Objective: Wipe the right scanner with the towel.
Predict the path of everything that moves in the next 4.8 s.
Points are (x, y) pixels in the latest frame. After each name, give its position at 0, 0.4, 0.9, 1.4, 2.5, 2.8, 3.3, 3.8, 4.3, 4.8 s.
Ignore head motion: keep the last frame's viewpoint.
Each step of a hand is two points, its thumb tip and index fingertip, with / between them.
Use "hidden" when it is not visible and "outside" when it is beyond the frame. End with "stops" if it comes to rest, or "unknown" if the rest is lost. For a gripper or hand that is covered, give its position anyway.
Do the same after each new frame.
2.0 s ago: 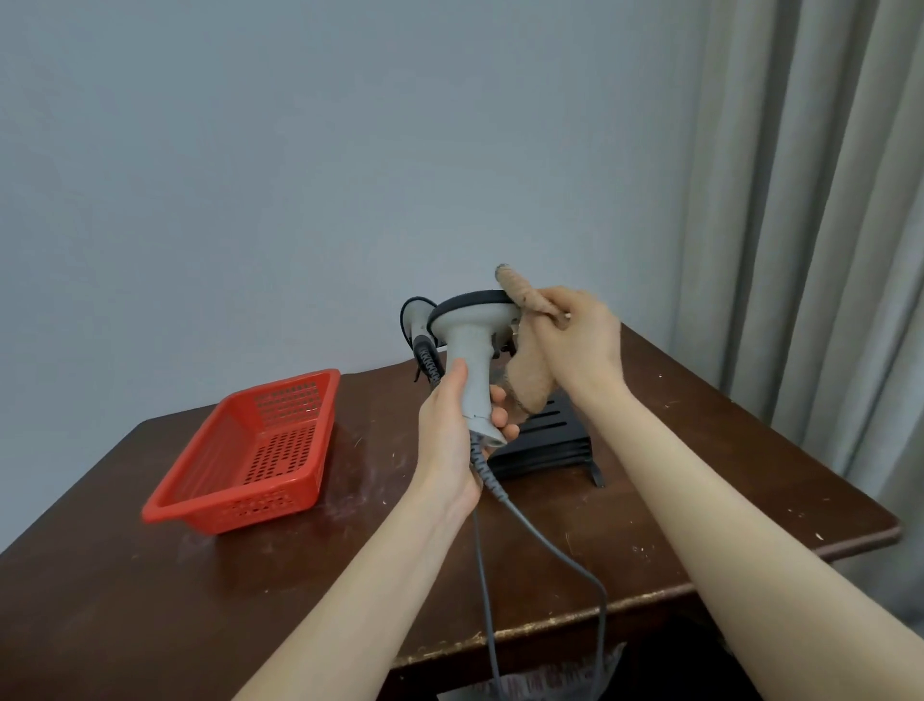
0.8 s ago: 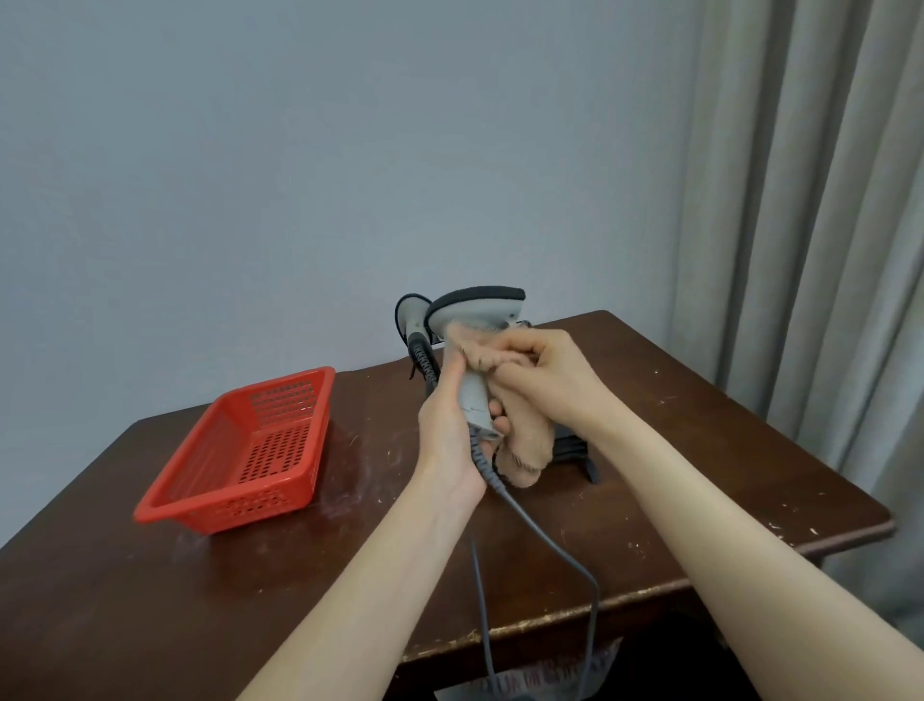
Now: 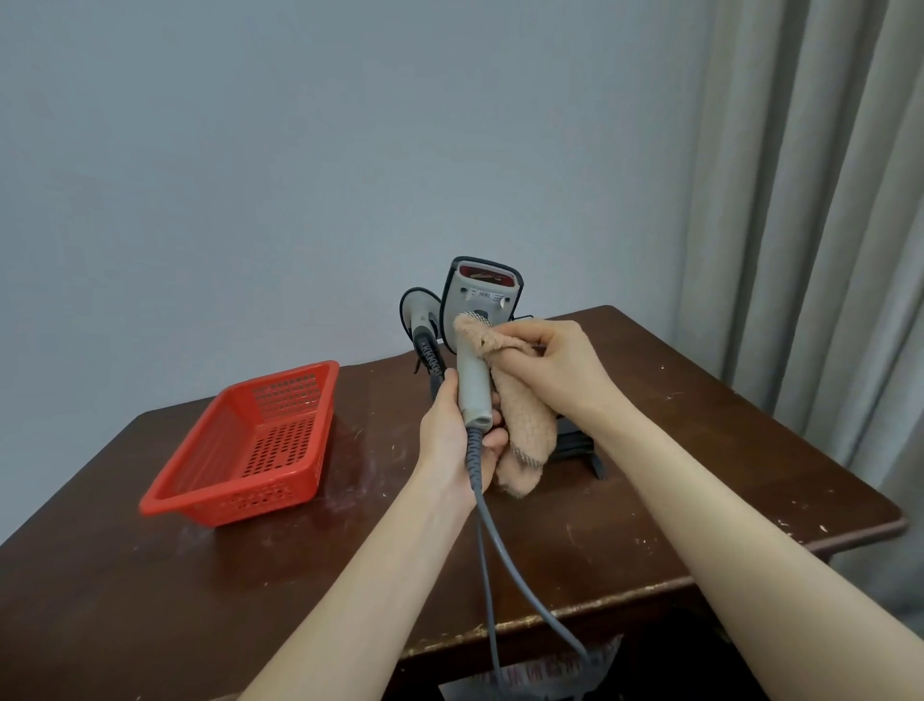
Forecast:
gray barcode scanner: (475, 335) (476, 335) (470, 339) (472, 348) (456, 344) (463, 344) (435, 354) (451, 359) (455, 349) (469, 357)
beige towel with checkered trim: (521, 405) (522, 396) (524, 405) (512, 383) (509, 426) (515, 405) (530, 365) (478, 406) (510, 366) (508, 418)
left hand: (459, 366)/(492, 380) (463, 364)/(496, 378) (463, 374)/(500, 383) (457, 377)/(500, 388) (452, 367)/(481, 386) (461, 352)/(498, 376) (429, 352)/(475, 355) (464, 383)/(488, 415) (463, 344)/(512, 371) (476, 365)/(531, 385)
right hand: (488, 351)/(476, 339) (495, 343)/(476, 329) (487, 363)/(456, 362) (484, 334)/(453, 315) (459, 390)/(456, 402) (468, 350)/(464, 355) (526, 315)/(519, 320) (475, 412)/(474, 424) (487, 327)/(489, 329) (520, 418)/(516, 431)

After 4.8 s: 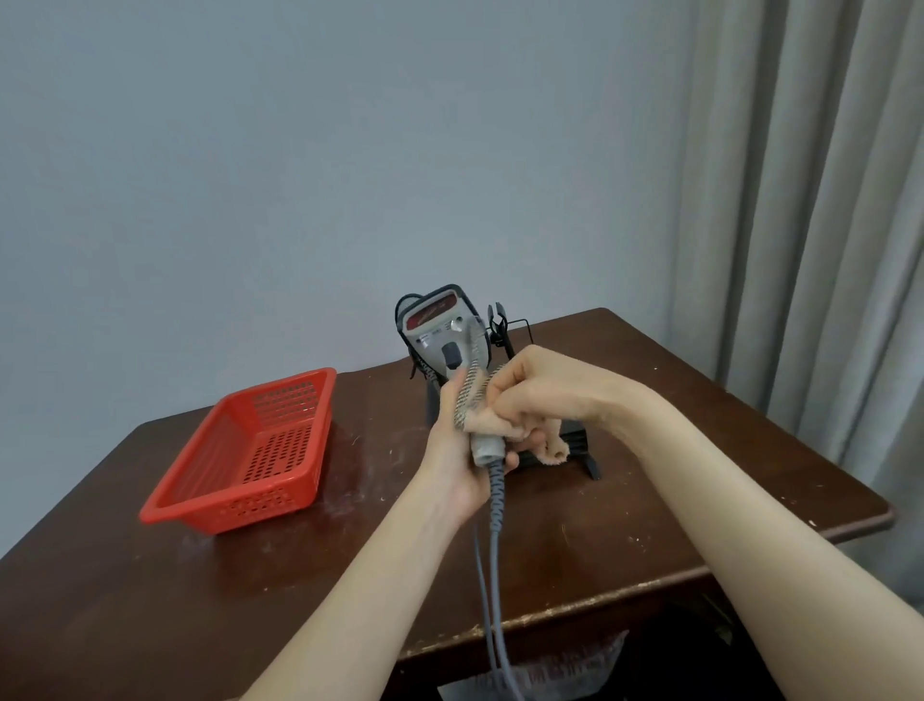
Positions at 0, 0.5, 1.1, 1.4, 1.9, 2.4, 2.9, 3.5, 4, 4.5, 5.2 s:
gray barcode scanner: (462, 361) (446, 372) (465, 393) (465, 396) (467, 394) (469, 389) (469, 388) (471, 388) (464, 381) stops
beige towel with checkered trim: (501, 421) (532, 395) (522, 396) (516, 391) (521, 390) (523, 383) (527, 386) (531, 390) (559, 370) (534, 400) (551, 383)
left hand: (469, 369)/(523, 388) (477, 382)/(482, 387) (499, 408)/(496, 405) (501, 411)/(495, 404) (502, 412)/(498, 407) (504, 406)/(497, 399) (502, 405)/(496, 399) (504, 406)/(496, 400) (495, 400)/(492, 398) stops
right hand: (512, 420)/(509, 432) (522, 341)/(521, 353) (461, 301)/(484, 352) (457, 329)/(480, 315) (484, 319)/(477, 319) (468, 317)/(475, 325) (499, 313)/(495, 330) (508, 318)/(512, 336) (537, 295)/(533, 290) (477, 314)/(459, 300) (517, 284)/(504, 275)

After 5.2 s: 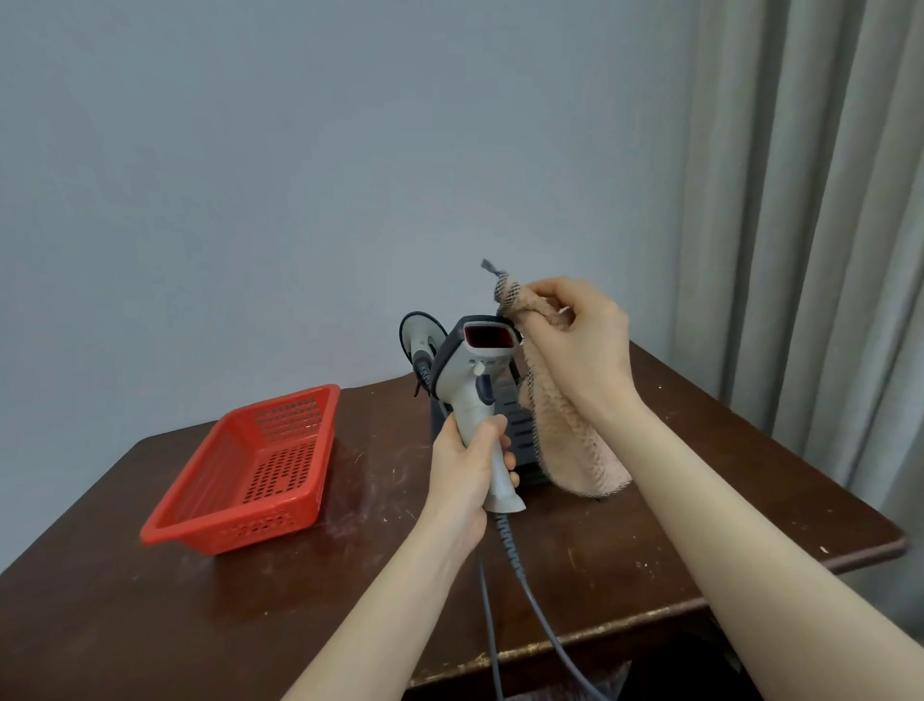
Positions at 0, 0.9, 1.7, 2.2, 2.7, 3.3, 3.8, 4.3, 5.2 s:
beige towel with checkered trim: (557, 405) (577, 438) (574, 439) (553, 409) (559, 411) (533, 380) (536, 385) (546, 371) (526, 380)
right hand: (523, 306)/(510, 297) (519, 337)/(501, 343) (520, 348)/(504, 349) (556, 324)/(556, 349) (578, 368)/(561, 369) (515, 335)/(506, 324) (495, 332)/(504, 333) (526, 307)/(514, 313) (478, 342)/(477, 337)

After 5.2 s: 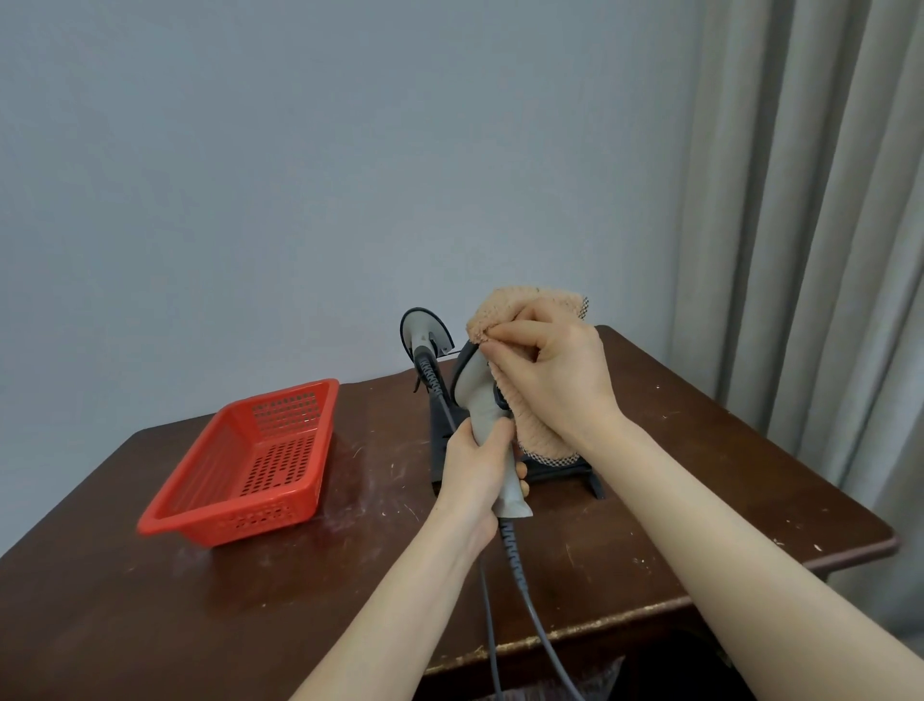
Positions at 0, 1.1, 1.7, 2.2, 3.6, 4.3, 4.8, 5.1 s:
gray barcode scanner: (484, 405) (473, 388) (476, 391) (486, 375) (467, 401) (472, 394) (474, 391) (476, 387)
beige towel with checkered trim: (528, 376) (540, 400) (540, 386) (544, 395) (570, 425) (536, 443) (544, 432) (549, 441)
left hand: (512, 421)/(513, 427) (506, 411)/(504, 414) (507, 413)/(502, 415) (533, 394)/(515, 394) (506, 429)/(496, 421) (511, 422)/(502, 417) (510, 419)/(498, 410) (514, 417)/(503, 409)
right hand: (482, 337)/(481, 332) (511, 331)/(513, 344) (529, 311)/(530, 315) (535, 361)/(537, 346) (525, 317)/(566, 350) (468, 349)/(472, 338) (521, 331)/(518, 334) (508, 328)/(489, 310)

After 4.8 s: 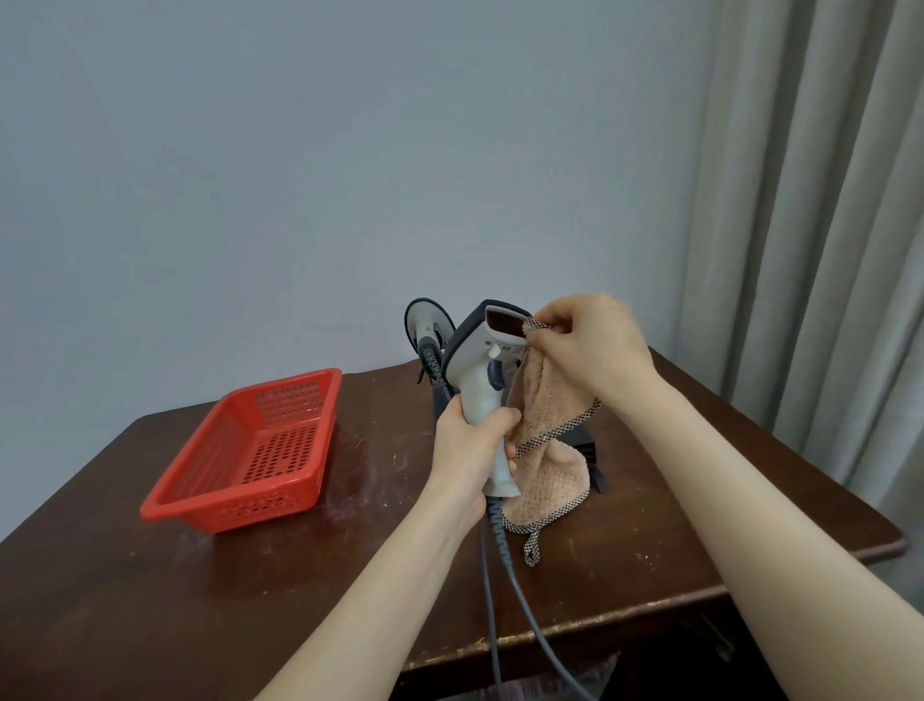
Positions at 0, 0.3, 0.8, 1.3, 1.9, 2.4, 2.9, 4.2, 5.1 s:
left hand: (516, 413)/(503, 403) (520, 410)/(508, 402) (503, 412)/(488, 399) (497, 410)/(482, 405) (506, 413)/(492, 400) (512, 416)/(499, 408) (512, 418)/(500, 404) (513, 409)/(499, 396) (516, 416)/(503, 405)
right hand: (529, 323)/(525, 326) (516, 320)/(497, 301) (530, 343)/(517, 315) (567, 338)/(577, 355) (528, 351)/(525, 330) (557, 344)/(554, 347) (532, 356)/(525, 333) (531, 337)/(543, 332) (557, 342)/(551, 332)

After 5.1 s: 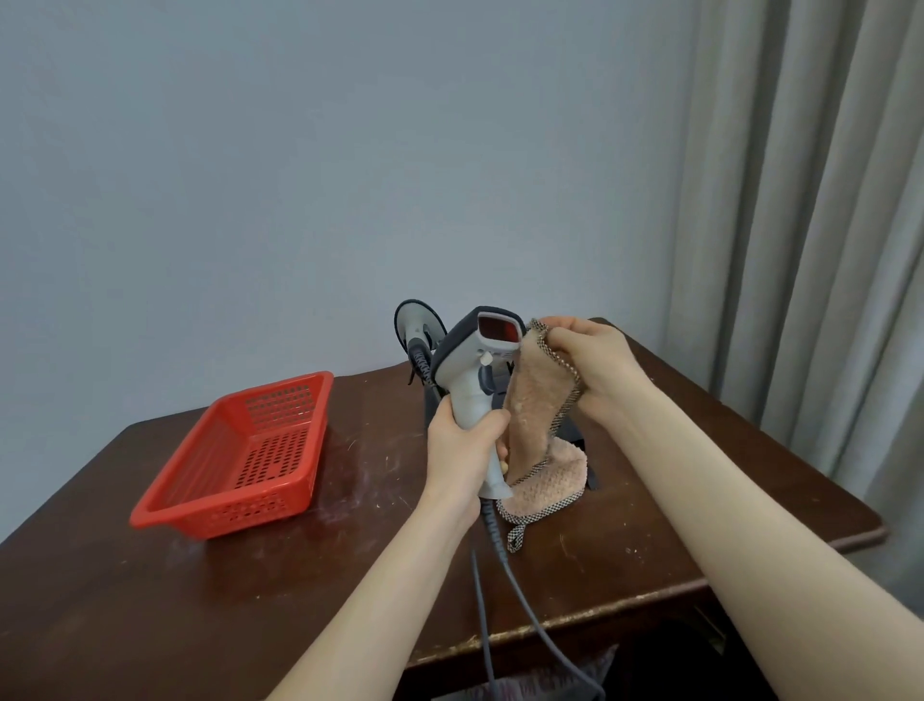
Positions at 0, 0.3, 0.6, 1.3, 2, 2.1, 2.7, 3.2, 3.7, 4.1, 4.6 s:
beige towel with checkered trim: (543, 422) (537, 426) (541, 407) (523, 406) (515, 409) (523, 412) (542, 427) (536, 414) (543, 416) (548, 410) (550, 419)
left hand: (504, 415)/(491, 405) (505, 419)/(495, 401) (504, 419)/(497, 410) (512, 427)/(508, 413) (502, 418)/(499, 410) (506, 414)/(497, 405) (503, 421)/(493, 408) (502, 417)/(494, 403) (504, 423)/(494, 407) (496, 419)/(485, 407) (507, 427)/(494, 408)
right hand: (543, 341)/(537, 331) (516, 330)/(519, 341) (548, 301)/(543, 316) (481, 318)/(498, 328) (485, 335)/(495, 335) (499, 339)/(503, 338) (540, 335)/(552, 344) (520, 337)/(531, 335) (525, 338)/(549, 340) (539, 335)/(554, 335) (539, 353)/(543, 339)

